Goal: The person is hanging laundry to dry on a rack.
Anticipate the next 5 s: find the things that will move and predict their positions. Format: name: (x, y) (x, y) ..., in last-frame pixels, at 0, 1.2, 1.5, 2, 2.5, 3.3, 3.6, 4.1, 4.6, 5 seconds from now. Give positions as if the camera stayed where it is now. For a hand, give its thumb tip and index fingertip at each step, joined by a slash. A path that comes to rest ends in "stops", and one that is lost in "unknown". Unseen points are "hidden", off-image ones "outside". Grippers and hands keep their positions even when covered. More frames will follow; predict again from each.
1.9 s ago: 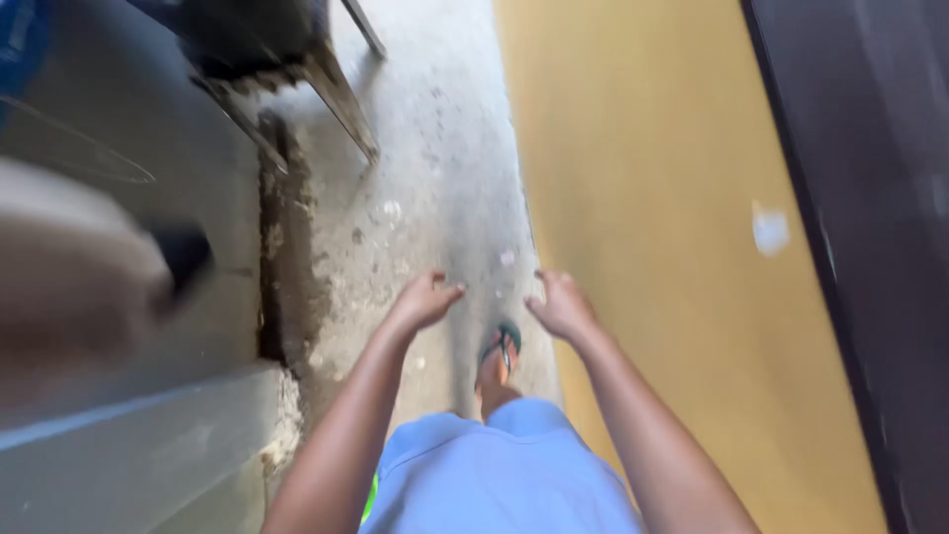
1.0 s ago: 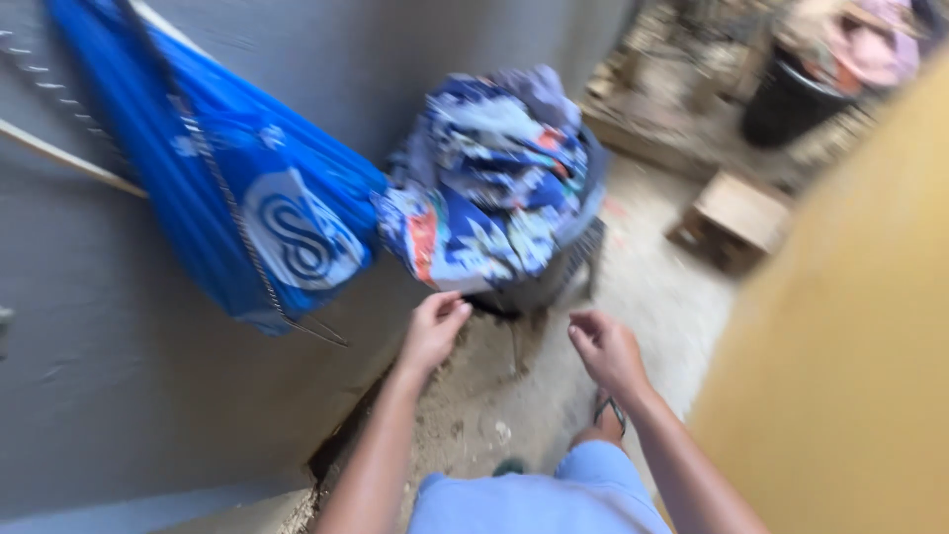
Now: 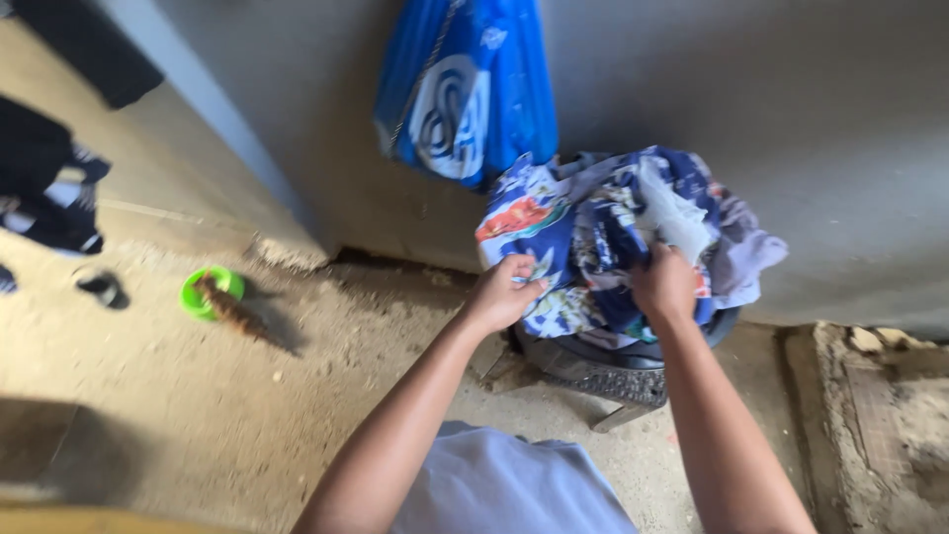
blue patterned shorts: (593, 249) (524, 271) (528, 296) (590, 407) (527, 424) (519, 406) (500, 408) (465, 413) (448, 425) (463, 420)
left hand: (545, 280)/(530, 256) (502, 350)/(510, 284) (554, 336)/(529, 300) (588, 400)/(521, 363) (476, 440)/(477, 437) (453, 504)/(461, 460) (462, 448)/(459, 406) (426, 454)/(378, 412) (335, 441)/(367, 421) (378, 437)/(400, 400)
right hand: (630, 264)/(659, 229) (546, 330)/(588, 270) (581, 330)/(571, 301) (642, 427)/(612, 409) (580, 371)/(551, 377) (556, 368)/(537, 354) (518, 378)/(499, 384) (443, 381)/(419, 405) (462, 367)/(455, 359) (471, 399)/(454, 377)

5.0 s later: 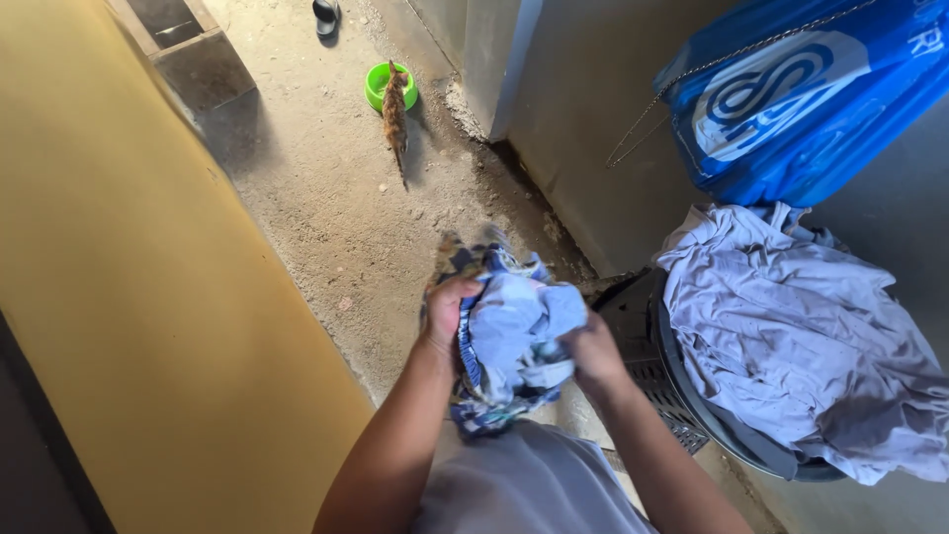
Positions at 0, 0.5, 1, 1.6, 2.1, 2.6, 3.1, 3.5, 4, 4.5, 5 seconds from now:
blue patterned shorts: (507, 338) (515, 355) (537, 354) (523, 354) (525, 348) (527, 308) (537, 333) (544, 357) (526, 362) (555, 378) (559, 353)
left hand: (480, 283)/(511, 275) (467, 308)/(466, 300) (528, 379)/(541, 349) (520, 333)/(546, 330) (562, 415)/(568, 384) (537, 388)/(541, 313) (517, 331)/(540, 317) (520, 341)/(556, 339) (494, 360)/(532, 329) (545, 409)/(580, 375) (526, 335)/(541, 328)
right hand: (552, 326)/(546, 300) (560, 344)/(548, 329) (618, 302)/(613, 289) (561, 313)/(531, 325) (574, 320)/(544, 314) (553, 358)/(538, 316) (570, 328)/(562, 330) (604, 310)/(586, 307) (558, 367)/(544, 340) (577, 348)/(546, 342) (616, 356)/(597, 335)

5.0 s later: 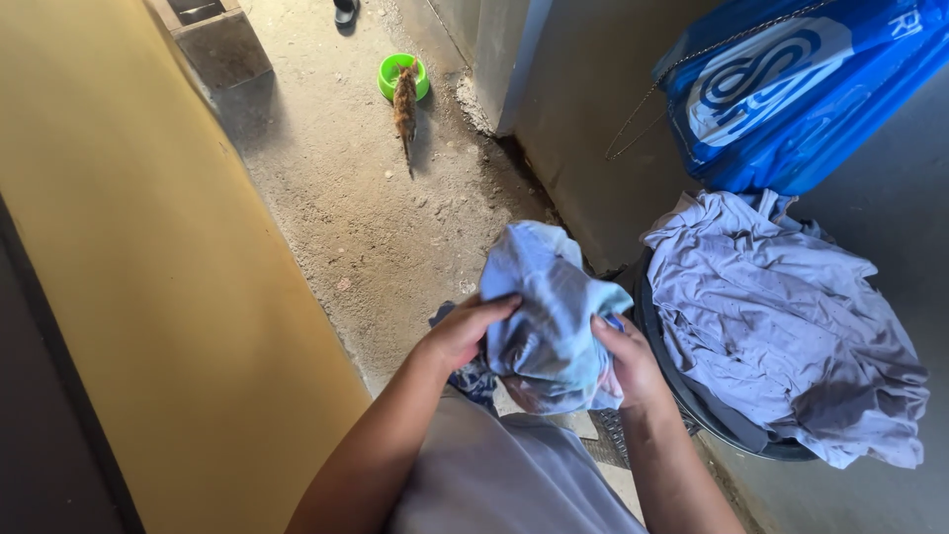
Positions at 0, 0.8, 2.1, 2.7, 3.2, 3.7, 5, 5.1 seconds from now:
blue patterned shorts: (546, 319) (513, 286) (539, 326) (554, 341) (543, 330) (507, 308) (540, 337) (552, 346)
left hand: (514, 297)/(531, 296) (364, 222)/(390, 210) (510, 298)/(485, 260) (499, 291)/(514, 288) (490, 280)/(466, 301) (517, 252)/(539, 262) (547, 326)/(570, 326) (562, 340)/(577, 336)
right hand: (600, 322)/(584, 306) (736, 319)/(732, 311) (572, 345)/(556, 331) (642, 328)/(631, 316) (643, 308)/(631, 299) (569, 328)/(562, 326) (575, 329)/(532, 330) (552, 343)/(531, 333)

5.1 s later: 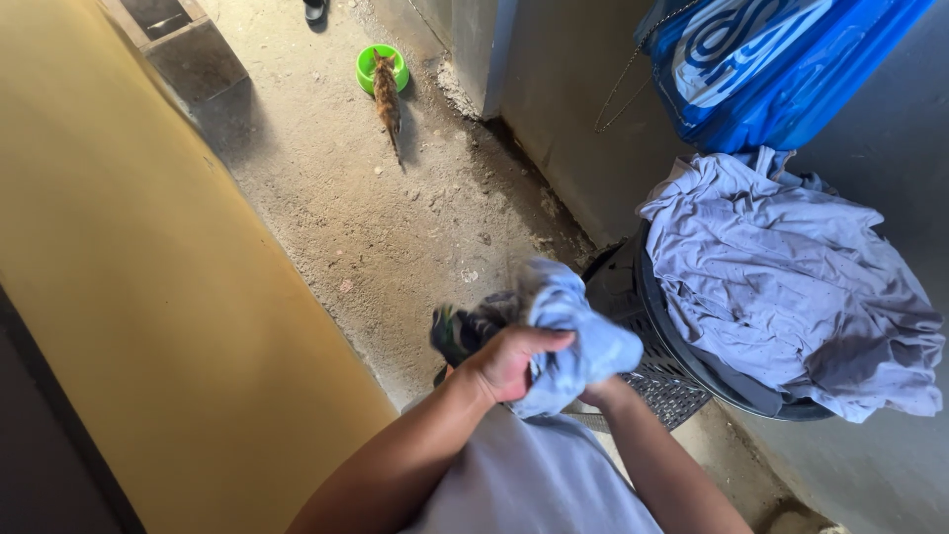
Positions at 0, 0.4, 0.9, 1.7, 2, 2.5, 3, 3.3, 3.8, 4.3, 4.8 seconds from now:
blue patterned shorts: (556, 338) (586, 336) (562, 302) (570, 336) (587, 341) (573, 341) (523, 286) (529, 297) (563, 342) (683, 417) (779, 482)
left hand: (564, 335)/(579, 328) (591, 353)/(593, 329) (583, 396)/(586, 331) (569, 359)/(589, 332) (574, 354)/(586, 321) (539, 319)/(548, 294) (426, 245)/(416, 221) (383, 213)/(402, 208) (514, 263)/(516, 260) (683, 440)/(724, 435) outside
right hand: (557, 334)/(535, 325) (568, 324)/(561, 294) (572, 339)/(570, 308) (555, 362)/(545, 350) (601, 334)/(576, 327) (596, 359)/(580, 336) (682, 336)/(669, 331) (700, 345)/(715, 338) (698, 435)/(710, 406) outside/(742, 511) (751, 528)/(793, 513)

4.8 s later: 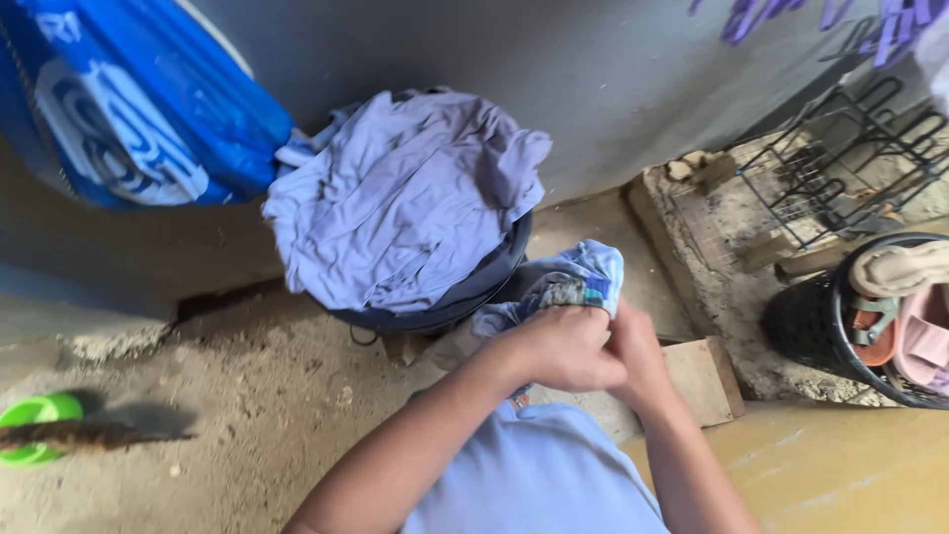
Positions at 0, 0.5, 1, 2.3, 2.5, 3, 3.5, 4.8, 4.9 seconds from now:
blue patterned shorts: (552, 297) (631, 293) (676, 273) (732, 198) (730, 192) (735, 216) (766, 233) (695, 251) (696, 254)
purple wire hanger: hidden outside outside outside outside outside outside (868, 244) outside
left hand: (614, 367)/(594, 337) (645, 293)/(623, 222) (705, 140)/(724, 104) (829, 38)/(800, 22) (828, 35)/(799, 8) (820, 89)/(806, 58) (842, 125)/(831, 91) (705, 156)/(681, 155) (711, 167)/(688, 165)
right hand: (579, 336)/(577, 298) (660, 239)/(659, 219) (844, 130)/(850, 95) outside outside outside outside (864, 279)/(838, 283) (925, 295)/(896, 304)

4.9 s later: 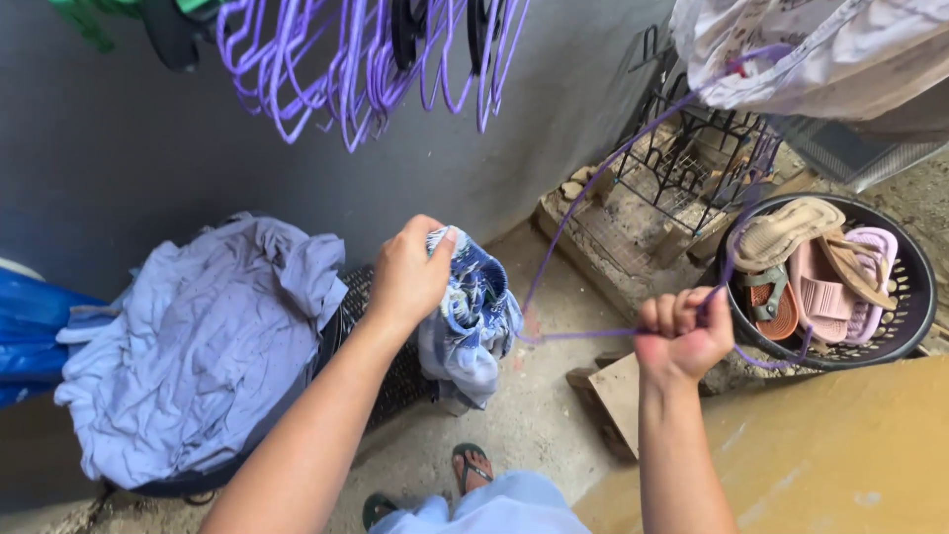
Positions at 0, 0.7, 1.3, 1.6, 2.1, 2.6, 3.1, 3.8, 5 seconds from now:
blue patterned shorts: (467, 319) (499, 344) (525, 378) (478, 394) (557, 342) (700, 215) (812, 22) outside hidden
purple wire hanger: (682, 245) (559, 329) (523, 342) (507, 319) (613, 245) (739, 78) outside hidden hidden
left hand: (452, 232)/(441, 233) (375, 251)/(371, 253) (494, 380)/(473, 315) (465, 308)/(460, 309) (554, 225)/(531, 235) (657, 72)/(639, 85) outside (626, 203)/(602, 189) outside
right hand: (715, 286)/(691, 304) (592, 326)/(597, 347) (526, 342)/(538, 321) (584, 355)/(597, 316) (764, 298)/(760, 273) (889, 180)/(869, 161) outside (667, 169)/(665, 155) outside

